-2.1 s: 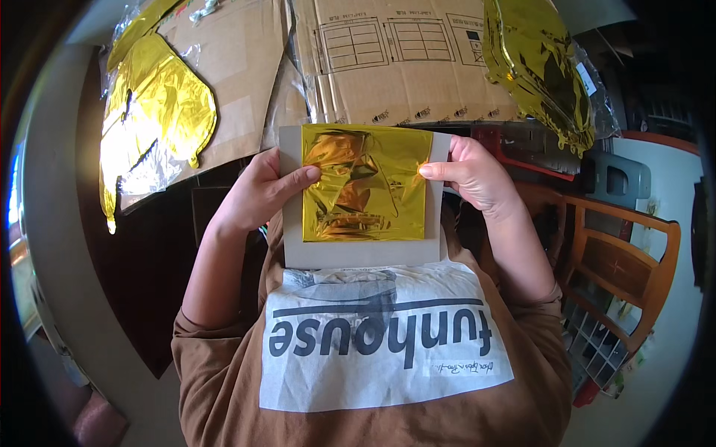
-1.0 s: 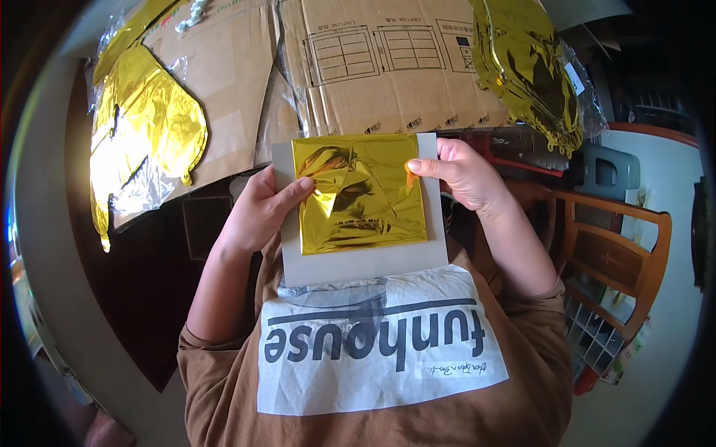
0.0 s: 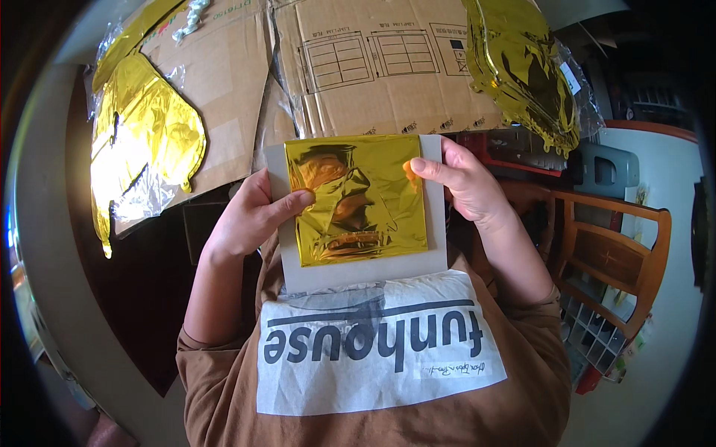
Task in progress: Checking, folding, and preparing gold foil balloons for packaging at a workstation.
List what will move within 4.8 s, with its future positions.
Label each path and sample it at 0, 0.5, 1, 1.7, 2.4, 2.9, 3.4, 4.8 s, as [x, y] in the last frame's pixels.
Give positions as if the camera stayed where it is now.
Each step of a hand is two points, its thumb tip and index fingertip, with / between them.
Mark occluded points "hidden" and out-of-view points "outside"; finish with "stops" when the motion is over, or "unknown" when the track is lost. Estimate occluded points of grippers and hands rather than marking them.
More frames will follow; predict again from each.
left hand: [309, 194]/[317, 180] [307, 196]/[317, 178] [308, 206]/[321, 185] [310, 183]/[321, 177] [314, 193]/[322, 178] [320, 200]/[322, 176] [320, 204]/[320, 179] [320, 211]/[298, 132]
right hand: [413, 161]/[402, 146] [419, 160]/[405, 141] [418, 166]/[404, 152] [417, 146]/[406, 136] [412, 167]/[400, 146] [412, 182]/[400, 157] [416, 187]/[407, 156] [425, 179]/[424, 125]

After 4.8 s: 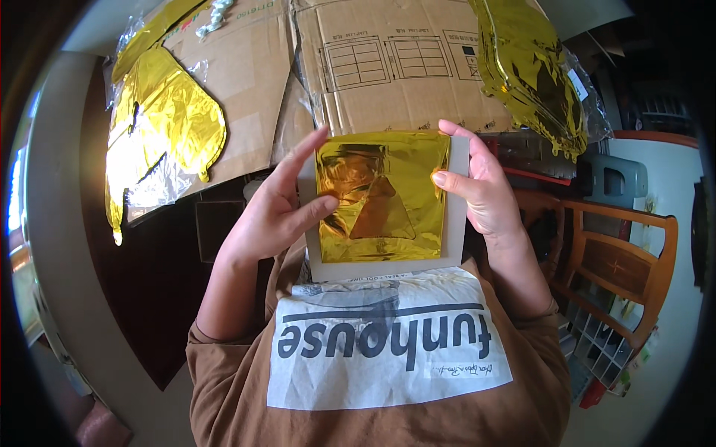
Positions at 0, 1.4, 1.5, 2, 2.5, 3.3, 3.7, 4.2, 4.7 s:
folded gold foil balloon: [381, 198] [376, 227] [378, 232] [379, 244] [377, 235] [375, 224] [372, 224] [373, 180] [382, 105]
grey-white backing card: [384, 209] [376, 251] [378, 257] [378, 255] [374, 244] [375, 232] [372, 234] [374, 193] [384, 118]
left hand: [337, 202]/[319, 127] [315, 243]/[312, 181] [318, 249]/[312, 184] [326, 248]/[309, 180] [290, 211]/[302, 179] [318, 186]/[316, 177] [313, 185]/[318, 173] [316, 131]/[316, 133] [351, 83]/[320, 47]
right hand: [438, 176]/[438, 126] [434, 216]/[445, 134] [438, 225]/[441, 150] [446, 220]/[444, 184] [435, 205]/[438, 179] [440, 185]/[436, 165] [430, 178]/[431, 175] [426, 134]/[418, 120] [419, 74]/[414, 66]

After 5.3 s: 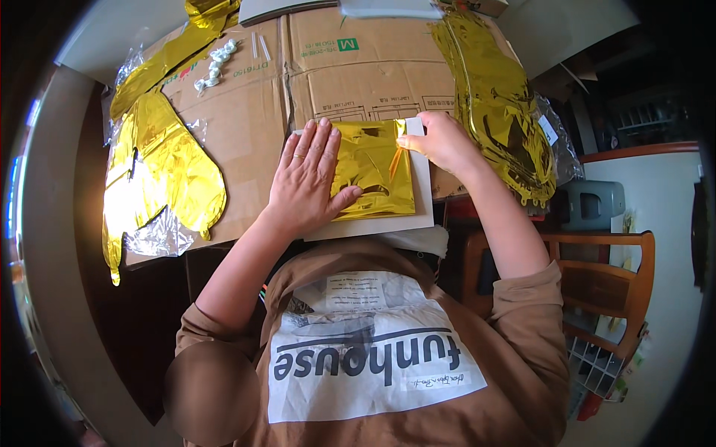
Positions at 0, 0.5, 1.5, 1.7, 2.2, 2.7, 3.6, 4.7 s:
grey-white backing card: [365, 182] [361, 186] [361, 186] [361, 186] [361, 186] [368, 182] [478, 53] [356, 103]
left hand: [357, 187]/[334, 129] [361, 190]/[336, 130] [347, 216]/[323, 137] [343, 215]/[322, 137] [361, 198]/[333, 131] [388, 184]/[355, 125] [389, 184]/[355, 120] [382, 181]/[360, 138]
right hand: [406, 143]/[413, 131] [367, 172]/[385, 123] unknown

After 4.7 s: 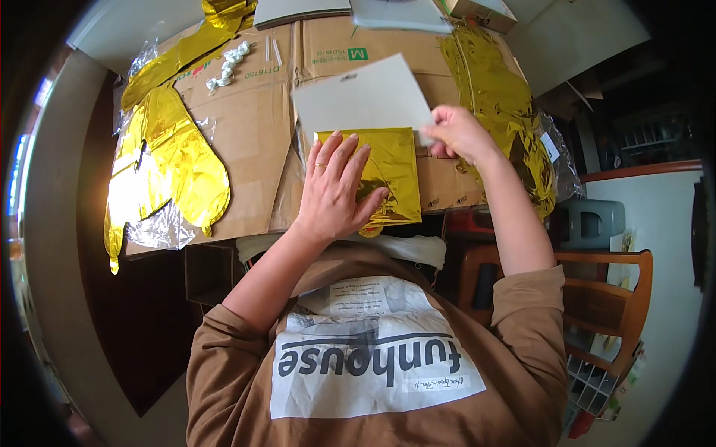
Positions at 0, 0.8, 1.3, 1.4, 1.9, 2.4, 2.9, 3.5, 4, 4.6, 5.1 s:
folded gold foil balloon: [370, 177] [381, 189] [386, 174] [385, 173] [386, 165] [375, 166] [368, 164] [350, 163] [350, 163] [382, 165] [383, 165]
grey-white backing card: [364, 112] [379, 167] stops
small white ribbon bundle: hidden hidden hidden hidden hidden hidden hidden [231, 72] [335, 107] [448, 167] [428, 166]
left hand: [384, 190]/[365, 146] [379, 183]/[363, 148] [370, 167]/[358, 132] [371, 167]/[364, 130] [371, 161]/[368, 120] [362, 169]/[348, 119] [358, 173]/[337, 115] [296, 165]/[288, 132] [295, 181]/[293, 156] [357, 213]/[360, 197] [356, 209]/[379, 186]
right hand: [423, 128]/[430, 134] [432, 219]/[434, 233] [430, 198]/[429, 210] [431, 196]/[433, 206] [402, 157]/[419, 121] [392, 161]/[408, 120] [398, 161]/[414, 120] [236, 82]/[241, 77] [343, 110]/[346, 110] [451, 170]/[452, 172] [433, 165]/[432, 169]

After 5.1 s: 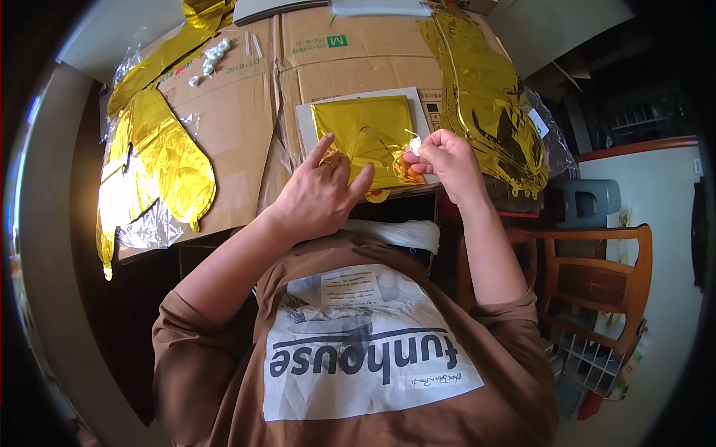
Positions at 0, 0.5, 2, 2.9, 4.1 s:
folded gold foil balloon: [367, 144] [366, 143] [366, 121] [367, 122] [366, 107]
left hand: [343, 192]/[365, 167] [339, 175]/[354, 158] [330, 146]/[343, 129] [328, 144]/[342, 128] [329, 133]/[336, 118]
right hand: [419, 144]/[419, 148] [421, 145]/[421, 148] [406, 183]/[396, 160] [394, 185]/[387, 175] [365, 158]/[355, 128]

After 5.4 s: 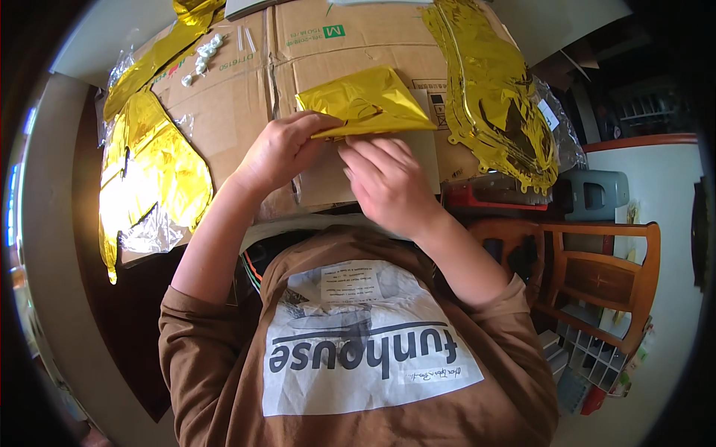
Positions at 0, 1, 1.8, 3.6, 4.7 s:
folded gold foil balloon: [365, 106] [362, 142] [362, 142] [378, 120] [387, 105]
left hand: [319, 140]/[334, 122] [301, 164]/[308, 149] [305, 171]/[312, 153] [339, 131]/[358, 106] [335, 115]/[349, 102]
right hand: [353, 170]/[347, 148] [368, 143]/[375, 92] [369, 143]/[374, 94] [406, 149]/[398, 135] [351, 168]/[351, 122]

